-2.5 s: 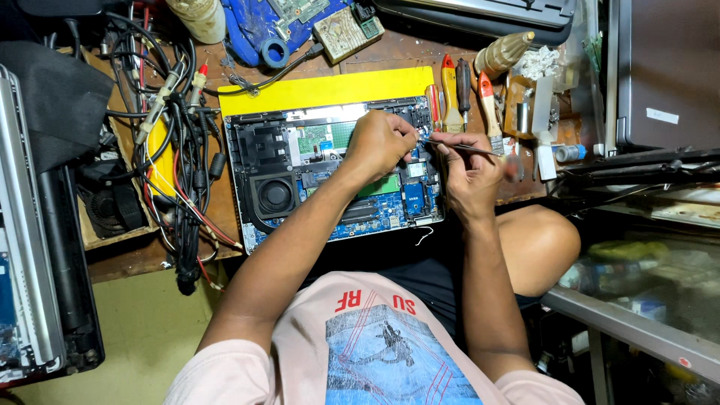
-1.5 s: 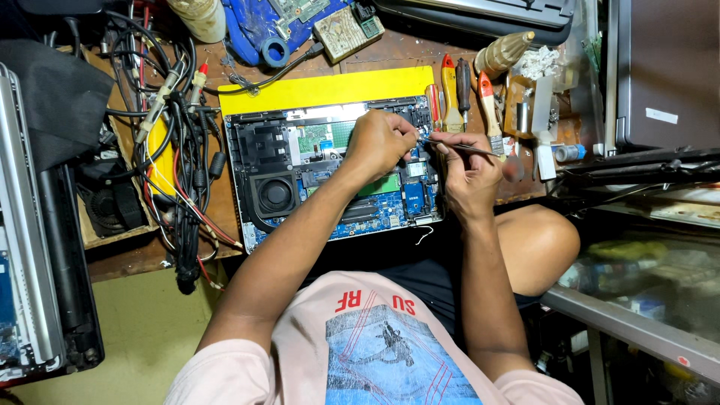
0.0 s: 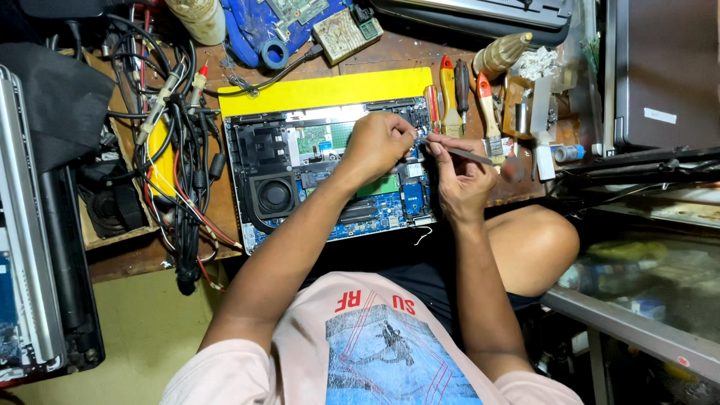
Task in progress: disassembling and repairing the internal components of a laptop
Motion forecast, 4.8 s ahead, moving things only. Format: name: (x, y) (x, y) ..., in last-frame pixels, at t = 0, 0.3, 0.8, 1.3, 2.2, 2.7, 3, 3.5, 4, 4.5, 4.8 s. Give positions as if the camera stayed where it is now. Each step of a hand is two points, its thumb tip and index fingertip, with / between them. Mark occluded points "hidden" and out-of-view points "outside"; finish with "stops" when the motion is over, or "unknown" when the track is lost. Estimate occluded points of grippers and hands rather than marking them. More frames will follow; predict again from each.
metal tweezers: (461, 153) (461, 154) (469, 152) (479, 137) (457, 136) (451, 135) (444, 131) (437, 138) stops
right hand: (434, 141)/(443, 143) (439, 143)/(447, 144) (444, 142)/(450, 142) (476, 133)/(469, 128) (465, 139)/(456, 132) (447, 137)/(441, 138) (441, 132)/(435, 132) (440, 136)/(437, 133) stops

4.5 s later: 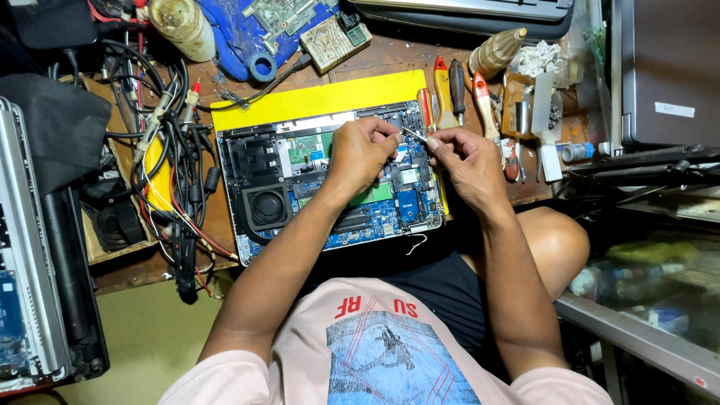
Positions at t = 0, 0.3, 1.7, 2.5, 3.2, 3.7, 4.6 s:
metal tweezers: (429, 142) (429, 142) (424, 128) (429, 124) stops
right hand: (430, 142)/(427, 139) (429, 142)/(428, 138) (413, 135)/(407, 129) stops

